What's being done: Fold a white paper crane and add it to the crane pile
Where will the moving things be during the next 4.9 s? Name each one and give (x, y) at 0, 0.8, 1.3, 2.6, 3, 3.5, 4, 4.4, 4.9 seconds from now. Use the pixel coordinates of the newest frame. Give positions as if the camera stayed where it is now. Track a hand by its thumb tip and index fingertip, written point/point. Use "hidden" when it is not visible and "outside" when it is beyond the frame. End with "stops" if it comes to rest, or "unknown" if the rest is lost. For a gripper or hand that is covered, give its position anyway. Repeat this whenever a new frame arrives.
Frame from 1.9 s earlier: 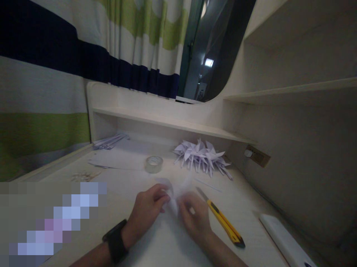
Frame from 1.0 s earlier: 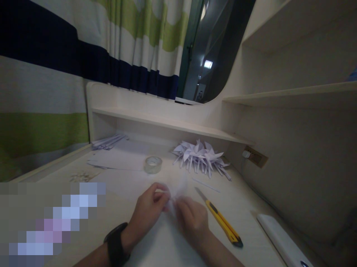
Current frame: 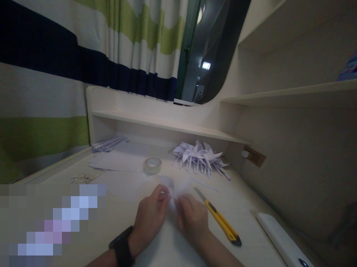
white paper pinwheel head: (173, 195) (177, 188) (175, 188) (180, 187) (179, 186) (179, 187) stops
left hand: (167, 196)/(169, 195) (173, 180)/(175, 187) (171, 189)/(174, 187) (173, 195)/(176, 187) (173, 195)/(175, 187) (173, 194)/(175, 187) (173, 195)/(176, 187) (173, 195)/(176, 187) (172, 199)/(179, 188)
right hand: (179, 202)/(178, 204) (187, 196)/(185, 196) (183, 198)/(182, 200) (183, 198)/(182, 199) (183, 198)/(182, 199) (184, 198)/(182, 199) (184, 198)/(182, 201) stops

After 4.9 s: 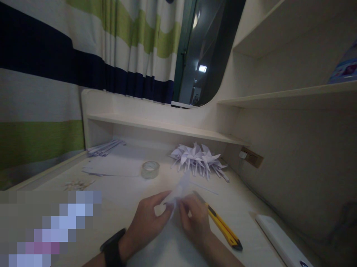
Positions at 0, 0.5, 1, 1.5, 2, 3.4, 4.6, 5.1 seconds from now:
white paper pinwheel head: (177, 194) (173, 200) (171, 204) (171, 207) (168, 207) (175, 198) (238, 180) (203, 185)
rolled white paper stick: (204, 189) (204, 189) (204, 189) (204, 189) (204, 189) (204, 189) hidden (164, 202)
left hand: (171, 204)/(177, 192) (167, 196)/(171, 193) (165, 199)/(168, 204) (170, 201)/(172, 209) (174, 204)/(174, 214) (174, 198)/(171, 206) (206, 184)/(207, 186) (172, 187)/(175, 184)
right hand: (183, 203)/(180, 208) (181, 200)/(182, 209) (179, 204)/(179, 211) (178, 207)/(176, 211) (178, 211)/(173, 209) (183, 203)/(178, 204) (236, 185)/(236, 187) (201, 184)/(200, 179)

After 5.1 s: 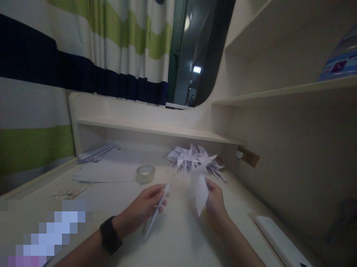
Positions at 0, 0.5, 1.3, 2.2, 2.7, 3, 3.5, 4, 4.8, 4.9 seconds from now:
white paper pinwheel head: (200, 188) (191, 193) (175, 203) (172, 202) (172, 202) (173, 205) (174, 203) (174, 206) stops
rolled white paper stick: (157, 210) (147, 218) (152, 228) (151, 230) (152, 231) (152, 229) (150, 229) (147, 226) stops
left hand: (166, 193)/(170, 189) (164, 198)/(166, 193) (167, 202)/(173, 194) (166, 200)/(172, 195) (167, 201)/(172, 195) (167, 203)/(170, 193) (166, 201)/(171, 192) (166, 202)/(170, 197) stops

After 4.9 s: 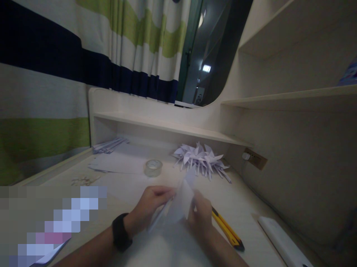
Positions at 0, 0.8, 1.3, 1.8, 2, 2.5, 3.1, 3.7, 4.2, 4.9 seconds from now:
rolled white paper stick: (159, 213) (161, 212) (160, 217) (157, 229) (155, 231) (154, 231) (160, 226) (155, 234) (161, 235) (157, 241)
left hand: (176, 193)/(180, 192) (179, 196)/(180, 196) (174, 189)/(171, 199) (173, 191)/(171, 200) (173, 191)/(170, 200) (174, 193)/(170, 201) (173, 193)/(171, 198) (173, 189)/(171, 196) (173, 193)/(171, 202) (174, 194)/(169, 204)
right hand: (188, 199)/(184, 198) (190, 199)/(185, 199) (189, 199)/(184, 200) (186, 201)/(181, 202) (186, 201)/(182, 203) (187, 200)/(182, 199) (183, 199)/(180, 196) (186, 200)/(181, 198) (185, 207)/(181, 203) (186, 208)/(181, 205)

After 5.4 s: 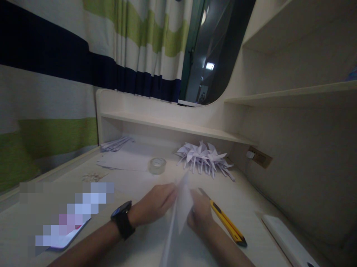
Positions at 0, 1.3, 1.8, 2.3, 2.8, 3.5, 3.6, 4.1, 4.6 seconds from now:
white paper pinwheel head: (183, 200) (182, 201) (181, 199) (187, 190) (189, 174) (184, 171) (183, 169) (186, 164) (185, 171)
rolled white paper stick: (170, 234) (167, 231) (163, 232) (165, 210) (176, 190) (173, 197) (173, 196) (175, 193) (173, 195)
left hand: (178, 193)/(174, 201) (178, 192)/(173, 201) (177, 192)/(174, 201) (178, 188)/(176, 199) (177, 192)/(174, 203) (177, 192)/(182, 192) (177, 192)/(181, 191) (178, 191)/(180, 192) (179, 196)/(177, 200)
right hand: (188, 205)/(183, 201) (188, 205)/(184, 205) (187, 204)/(184, 205) (194, 191)/(192, 194) (199, 180)/(202, 170) (188, 188)/(182, 192) (195, 184)/(191, 184) (188, 192)/(185, 194) (194, 188)/(190, 184)

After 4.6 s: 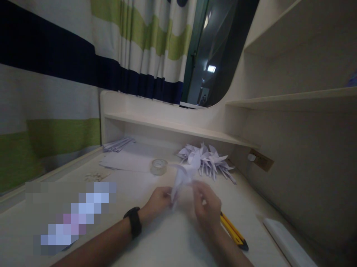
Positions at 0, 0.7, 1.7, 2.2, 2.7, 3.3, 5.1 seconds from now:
white paper pinwheel head: (186, 173) (184, 170) (183, 165) (178, 164) (199, 157) (225, 160) (221, 162)
rolled white paper stick: (175, 197) (176, 196) (176, 193) (175, 192) (194, 178) (226, 176) (221, 178)
left hand: (181, 198)/(178, 202) (180, 194)/(182, 197) (179, 194)/(181, 194) (178, 192)/(179, 189) (178, 193)/(179, 185) (178, 200)/(179, 197) (180, 202)/(178, 204)
right hand: (195, 190)/(192, 186) (191, 193)/(191, 181) (183, 195)/(183, 185) (182, 196)/(181, 200) (194, 183)/(193, 189) (222, 179)/(225, 177) (224, 187)/(222, 191)

